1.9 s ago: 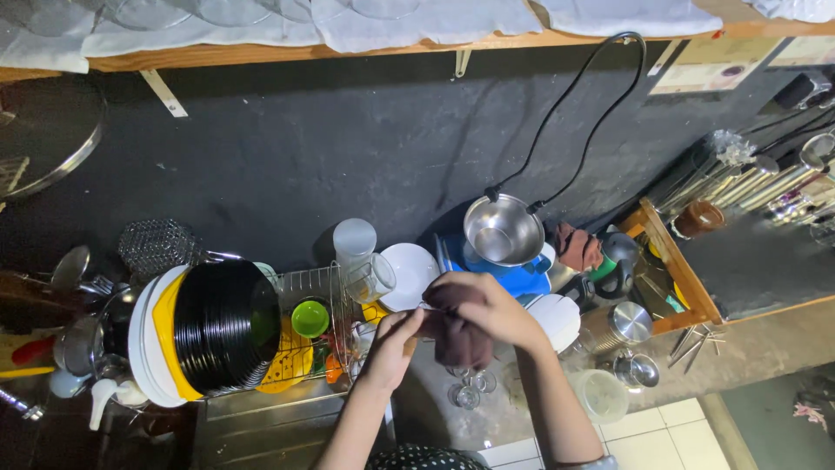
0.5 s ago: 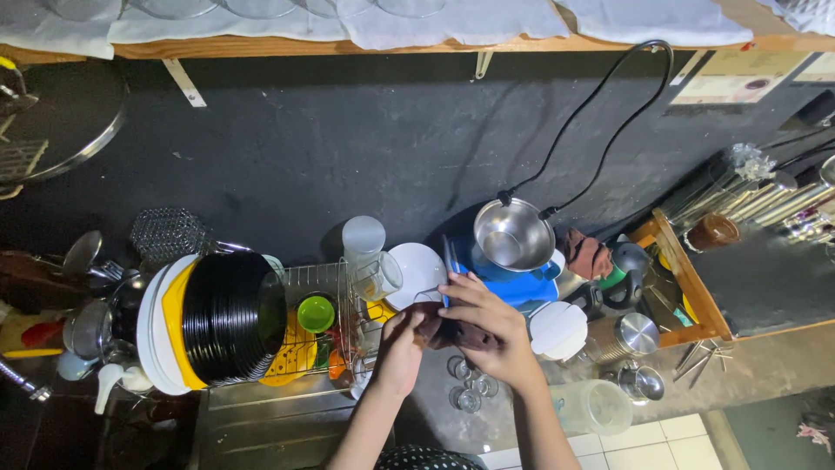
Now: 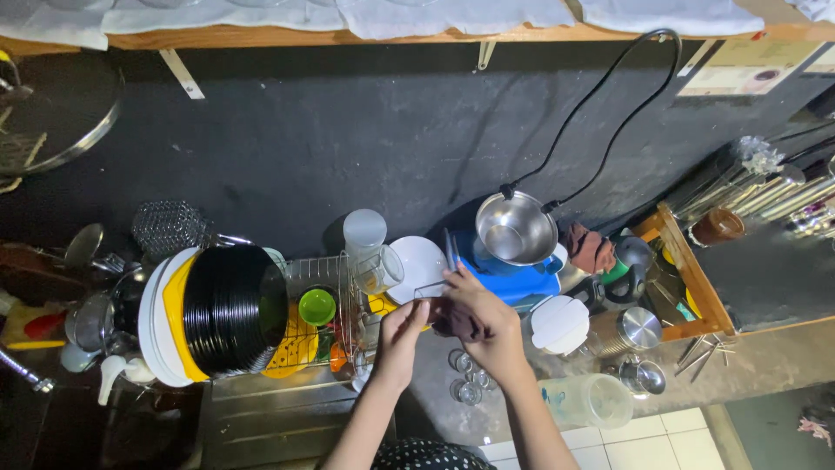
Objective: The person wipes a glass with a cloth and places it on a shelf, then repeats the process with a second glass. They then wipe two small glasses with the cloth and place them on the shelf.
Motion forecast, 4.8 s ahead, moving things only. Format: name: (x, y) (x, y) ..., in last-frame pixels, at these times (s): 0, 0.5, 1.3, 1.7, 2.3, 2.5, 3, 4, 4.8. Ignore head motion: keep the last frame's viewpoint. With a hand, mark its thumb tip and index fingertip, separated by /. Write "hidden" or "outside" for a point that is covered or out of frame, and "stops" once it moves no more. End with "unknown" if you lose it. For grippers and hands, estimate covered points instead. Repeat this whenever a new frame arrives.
brown wiping cloth: (457, 320) (486, 343) (493, 354) (556, 326) (553, 324) (572, 314) stops
small clear shot glass: (433, 302) (475, 305) (481, 346) (540, 318) (537, 317) (563, 318) (552, 275) outside outside
left hand: (424, 308)/(438, 300) (436, 318)/(460, 315) (458, 343)/(472, 337) (497, 320)/(520, 321) (501, 317)/(517, 314) (517, 309)/(538, 309) (545, 308)/(517, 263) outside outside
right hand: (450, 317)/(451, 280) (510, 292)/(465, 276) (509, 350)/(481, 322) (572, 319)/(566, 297) (549, 337)/(568, 292) (554, 352)/(560, 296) (528, 302)/(539, 270) outside outside

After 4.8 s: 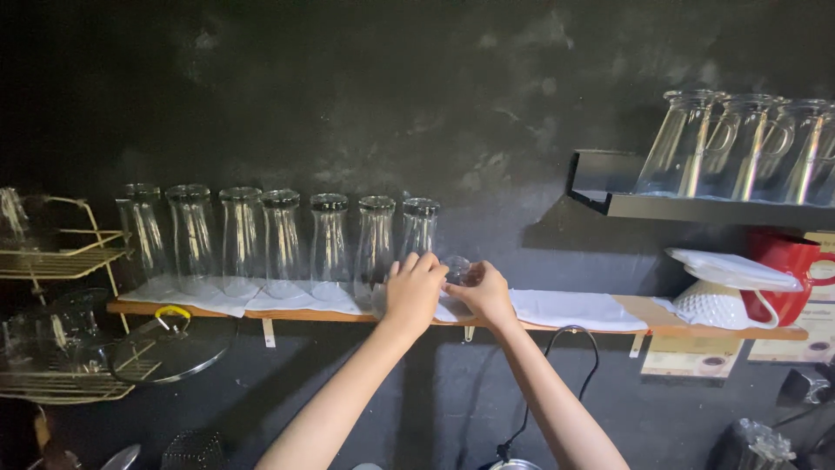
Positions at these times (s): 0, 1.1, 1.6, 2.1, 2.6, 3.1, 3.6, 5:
left hand: (439, 285)/(444, 276) (482, 461)/(481, 448) outside outside outside outside outside outside
right hand: (445, 287)/(469, 271) outside/(533, 456) outside outside outside outside outside outside

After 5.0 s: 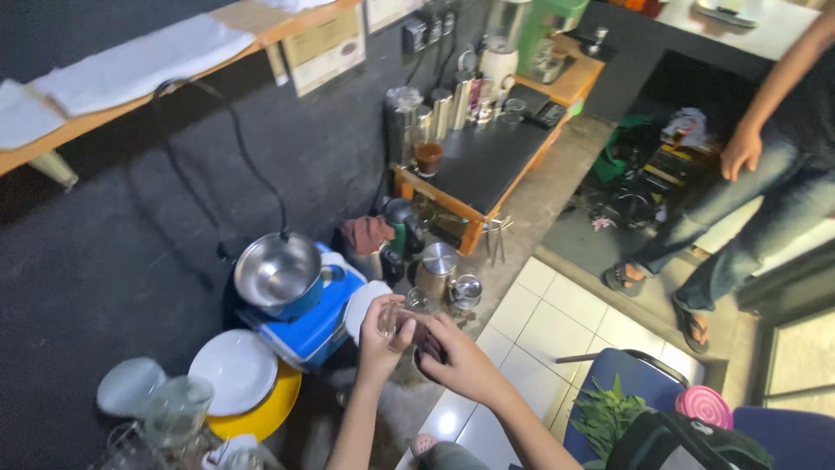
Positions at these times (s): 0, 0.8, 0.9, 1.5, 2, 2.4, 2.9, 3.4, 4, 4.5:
brown wiping cloth: (427, 345) (417, 294) (395, 295) (335, 318) (292, 308) (268, 330) (283, 316) (266, 319) (258, 322) (289, 315)
small clear shot glass: (397, 321) (394, 274) (369, 276) (288, 299) (254, 299) (227, 323) (222, 326) (230, 309) (223, 310) (235, 316)
left hand: (411, 323)/(400, 304) (363, 263)/(390, 259) (334, 270)/(367, 262) (280, 294)/(291, 281) (241, 309)/(243, 286) (233, 312)/(221, 299) (237, 331)/(207, 296) (247, 316)/(225, 296) (221, 299)/(217, 284) (256, 310)/(220, 276)
right hand: (423, 361)/(411, 315) (422, 307)/(425, 274) (402, 305)/(406, 281) (323, 300)/(319, 307) (280, 301)/(278, 302) (258, 330)/(264, 325) (259, 314)/(247, 320) (257, 313)/(257, 305) (250, 321)/(256, 305) (275, 313)/(266, 318)

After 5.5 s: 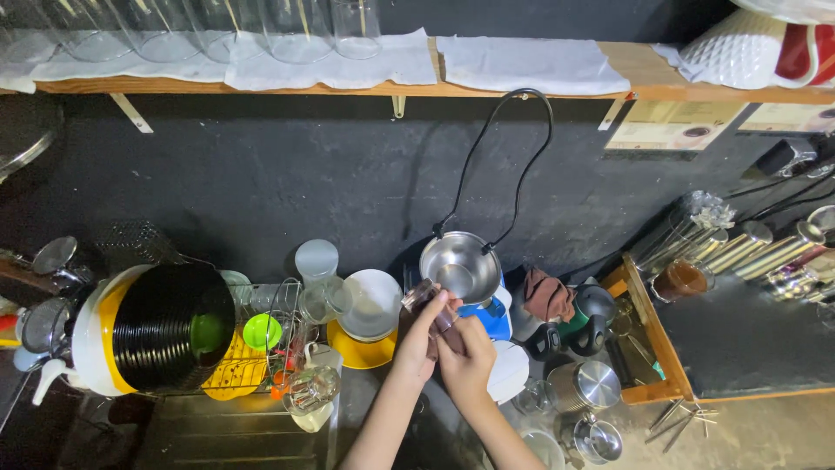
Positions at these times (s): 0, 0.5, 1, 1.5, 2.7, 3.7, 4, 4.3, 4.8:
brown wiping cloth: (444, 334) (442, 343) (489, 319) (464, 336) (404, 376) (340, 325) (328, 320) (366, 337) (367, 335)
small clear shot glass: (427, 302) (418, 304) (418, 319) (430, 330) (416, 338) (341, 329) (335, 325) (340, 330) (368, 301)
left hand: (441, 298)/(439, 288) (431, 299)/(429, 290) (385, 288)/(432, 302) (397, 298)/(433, 306) (384, 348)/(416, 343) (319, 320)/(364, 310) (321, 315)/(358, 306) (318, 309)/(363, 313) (341, 313)/(364, 298)
right hand: (438, 330)/(449, 328) (434, 346)/(442, 331) (489, 331)/(505, 303) (443, 353)/(454, 310) (397, 398)/(402, 369) (338, 348)/(337, 322) (333, 345)/(324, 325) (367, 312)/(348, 313) (360, 336)/(399, 303)

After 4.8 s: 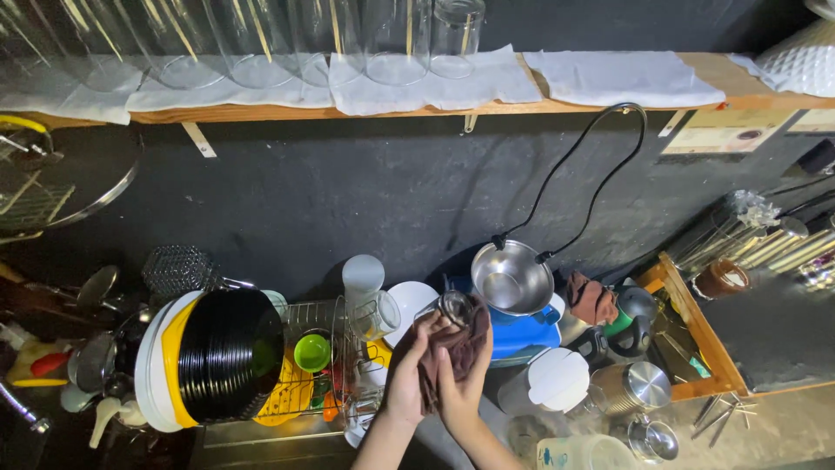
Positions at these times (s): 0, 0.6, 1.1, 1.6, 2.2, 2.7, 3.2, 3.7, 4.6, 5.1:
brown wiping cloth: (453, 350) (430, 341) (455, 325) (474, 336) (506, 379) (550, 406) (603, 401) (581, 388) (556, 371) (588, 394)
small clear shot glass: (447, 315) (443, 302) (457, 323) (446, 337) (476, 367) (520, 393) (576, 382) (537, 383) (517, 358) (538, 370)
left hand: (421, 329)/(441, 312) (389, 325)/(427, 306) (426, 334)/(453, 332) (434, 338)/(452, 334) (461, 375)/(479, 373) (502, 390)/(515, 379) (530, 377)/(558, 373) (519, 375)/(526, 355) (487, 374)/(508, 365) (504, 375)/(524, 367)
right hand: (444, 352)/(483, 315) (435, 365)/(428, 343) (476, 344)/(453, 301) (470, 356)/(477, 308) (484, 399)/(513, 350) (543, 423)/(548, 385) (603, 361)/(564, 351) (563, 399)/(567, 361) (540, 389)/(548, 355) (543, 409)/(549, 352)

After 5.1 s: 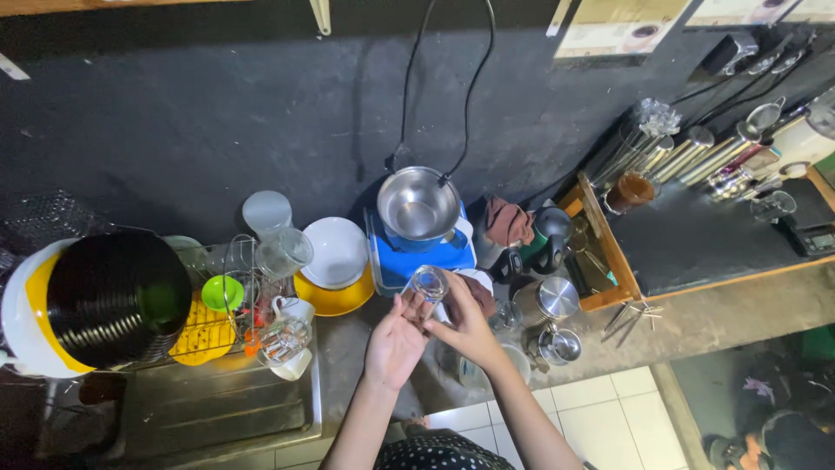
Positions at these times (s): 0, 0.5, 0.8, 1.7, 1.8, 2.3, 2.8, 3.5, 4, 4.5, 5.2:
small clear shot glass: (424, 290) (389, 265) (364, 208) outside outside outside outside outside hidden hidden hidden
left hand: (394, 298)/(413, 288) (356, 276)/(357, 258) (367, 249)/(342, 200) outside outside outside outside (316, 201)/(309, 182) (356, 311)/(353, 298) (392, 349)/(390, 334) (411, 364)/(407, 341)
right hand: (425, 325)/(436, 273) (383, 296)/(392, 257) (358, 244)/(374, 202) outside outside outside outside (363, 189)/(375, 156) (408, 298)/(406, 292) (416, 340)/(430, 335) (426, 350)/(428, 348)

